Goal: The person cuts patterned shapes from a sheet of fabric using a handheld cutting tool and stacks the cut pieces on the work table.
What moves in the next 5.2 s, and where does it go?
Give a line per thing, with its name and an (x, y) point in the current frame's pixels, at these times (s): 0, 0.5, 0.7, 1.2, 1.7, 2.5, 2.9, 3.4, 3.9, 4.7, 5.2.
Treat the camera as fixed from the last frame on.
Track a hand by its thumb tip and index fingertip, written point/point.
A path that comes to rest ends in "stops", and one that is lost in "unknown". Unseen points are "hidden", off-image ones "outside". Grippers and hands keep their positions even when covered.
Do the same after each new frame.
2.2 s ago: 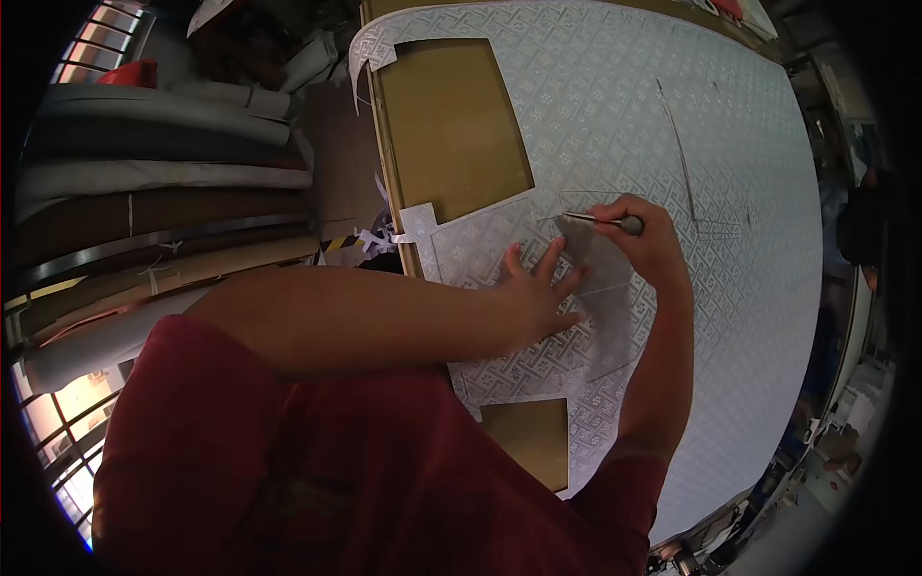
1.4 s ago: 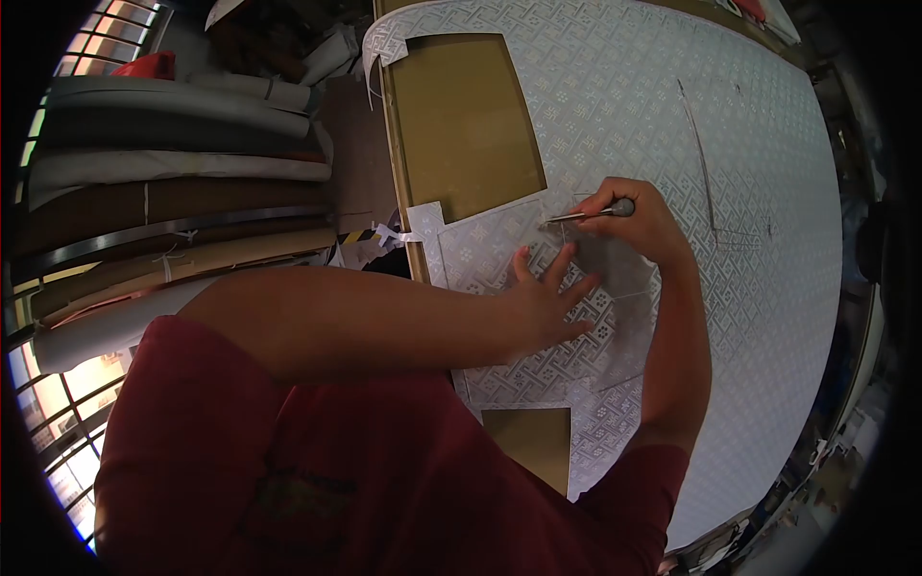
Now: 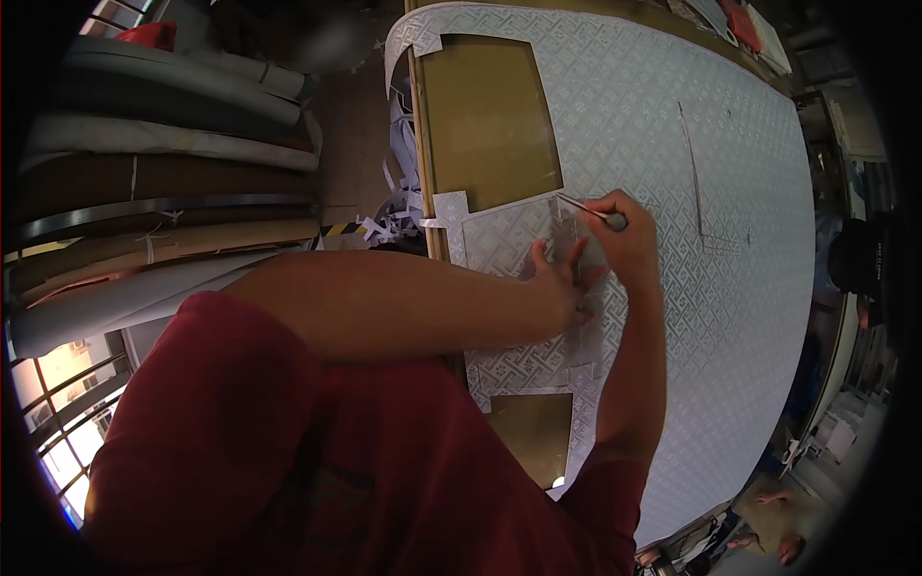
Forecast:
metal cutting knife: (594, 212) (506, 198) (482, 207) (636, 381) (540, 433) (593, 411) (603, 499) (529, 546) (525, 513) (528, 516) (520, 530)
clear plastic template: (550, 295) (550, 295) (550, 295) (550, 295) (550, 295) (571, 298) (588, 430) (572, 488) (580, 506) (577, 506) (568, 514)
cut patterned fabric piece: (550, 295) (550, 295) (550, 295) (550, 295) (550, 295) (550, 295) (550, 295) (572, 267) (747, 189) hidden hidden
left hand: (579, 323)/(590, 284) (572, 320)/(600, 295) (561, 335)/(590, 318) (506, 311)/(558, 283) (495, 256)/(514, 207) (500, 257)/(520, 212) (515, 207)/(517, 194) (502, 304)/(515, 278) (710, 177)/(704, 169) (700, 158)/(685, 147) (544, 474)/(580, 467)
right hand: (592, 206)/(599, 205) (509, 207)/(509, 197) (485, 228)/(476, 218) (624, 385)/(633, 378) (535, 427)/(540, 421) (561, 381)/(587, 389) (593, 480)/(607, 487) (532, 526)/(539, 535) (524, 484)/(533, 497) (526, 486)/(535, 499) (515, 515)/(525, 525)

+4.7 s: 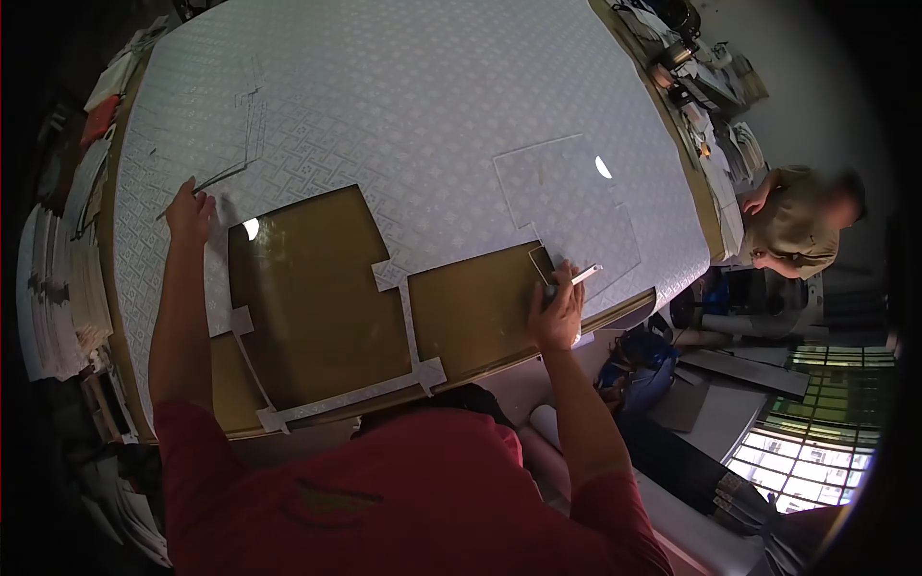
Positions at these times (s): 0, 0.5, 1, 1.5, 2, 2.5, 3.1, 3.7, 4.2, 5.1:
metal cutting knife: (579, 278) (599, 282) (660, 261) (669, 269) (665, 249) (651, 250) (659, 251) (661, 250) (666, 251) (669, 255)
clear plastic template: (568, 216) (607, 232) (621, 233) (626, 238) (624, 226) (603, 221) (611, 221) (613, 224) (621, 227) (624, 226)
left hand: (190, 179)/(192, 187) (509, 284)/(496, 245) (571, 263)/(563, 217) (566, 261)/(566, 214) (560, 241)/(562, 203) (546, 227)/(542, 200) (550, 228)/(550, 201) (549, 230)/(556, 201) (561, 239)/(558, 206) (567, 244)/(556, 206)
right hand: (540, 286)/(555, 274) (578, 293)/(589, 280) (636, 282)/(651, 266) (636, 290)/(658, 271) (646, 285)/(661, 256) (642, 279)/(648, 259) (649, 276)/(654, 260) (648, 276)/(655, 261) (651, 272)/(660, 260) (652, 270)/(661, 259)

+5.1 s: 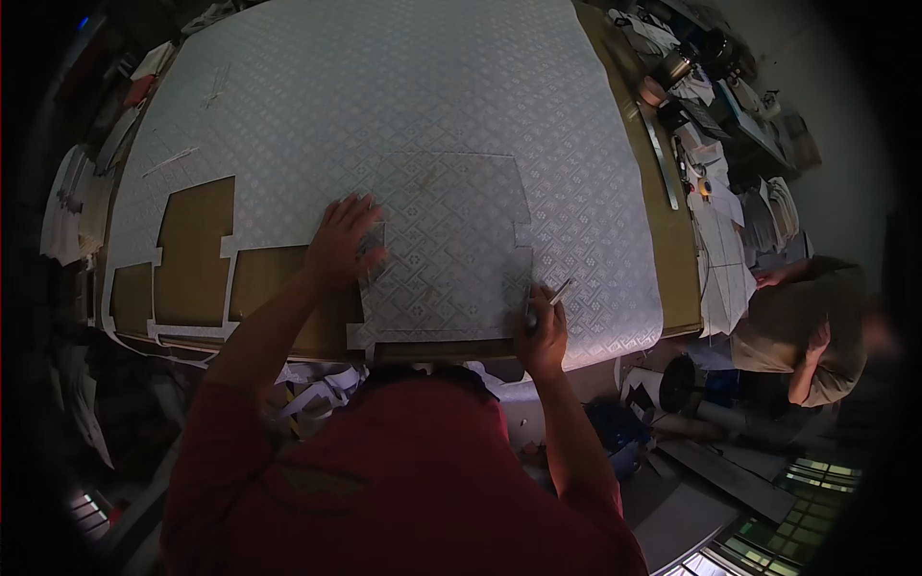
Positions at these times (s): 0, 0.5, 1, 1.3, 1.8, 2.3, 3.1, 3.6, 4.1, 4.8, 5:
metal cutting knife: (552, 300) (552, 303) (544, 303) (541, 302) (538, 304) (537, 303) (542, 301) (528, 299) stops
clear plastic template: (449, 240) (441, 240) (438, 246) (435, 244) (430, 241) (428, 242) (447, 243) stops
left hand: (383, 253)/(376, 209) (382, 253)/(376, 212) (365, 240)/(367, 216) (374, 256)/(368, 208) (374, 269)/(366, 209) (371, 264)/(364, 209) stops
right hand: (522, 315)/(531, 301) (514, 324)/(529, 305) (503, 325)/(521, 305) (500, 328)/(518, 307) (497, 328)/(515, 307) (496, 327)/(515, 305) (497, 330)/(521, 308) (493, 332)/(510, 311) stops

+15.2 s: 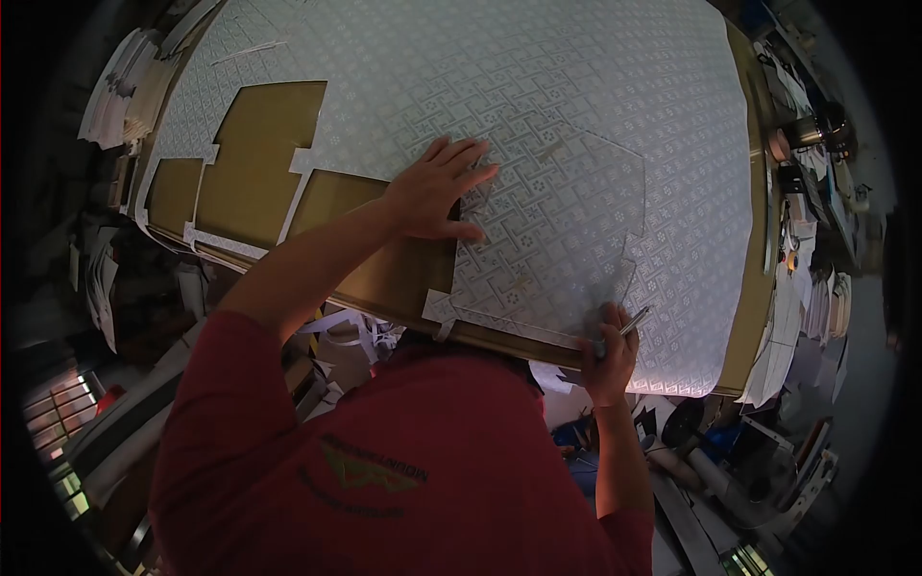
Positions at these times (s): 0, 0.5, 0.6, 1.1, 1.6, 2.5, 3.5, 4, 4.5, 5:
metal cutting knife: (628, 327) (628, 324) (628, 324) (631, 325) (635, 372) (629, 354) (616, 374) (619, 369) (612, 369) (645, 293)
left hand: (479, 237)/(492, 166) (492, 225)/(499, 185) (505, 247)/(513, 214) (515, 314)/(573, 239) (512, 314)/(582, 242) (510, 312)/(581, 240) (520, 305)/(583, 239) (523, 299)/(595, 239) (528, 304)/(600, 247) (528, 304)/(600, 248)
right hand: (582, 339)/(603, 327) (585, 339)/(603, 325) (585, 338)/(602, 324) (589, 337)/(609, 327) (628, 376)/(632, 368) (625, 358)/(626, 352) (609, 372)/(615, 365) (618, 364)/(621, 364) (609, 360)/(614, 365) (639, 289)/(644, 289)

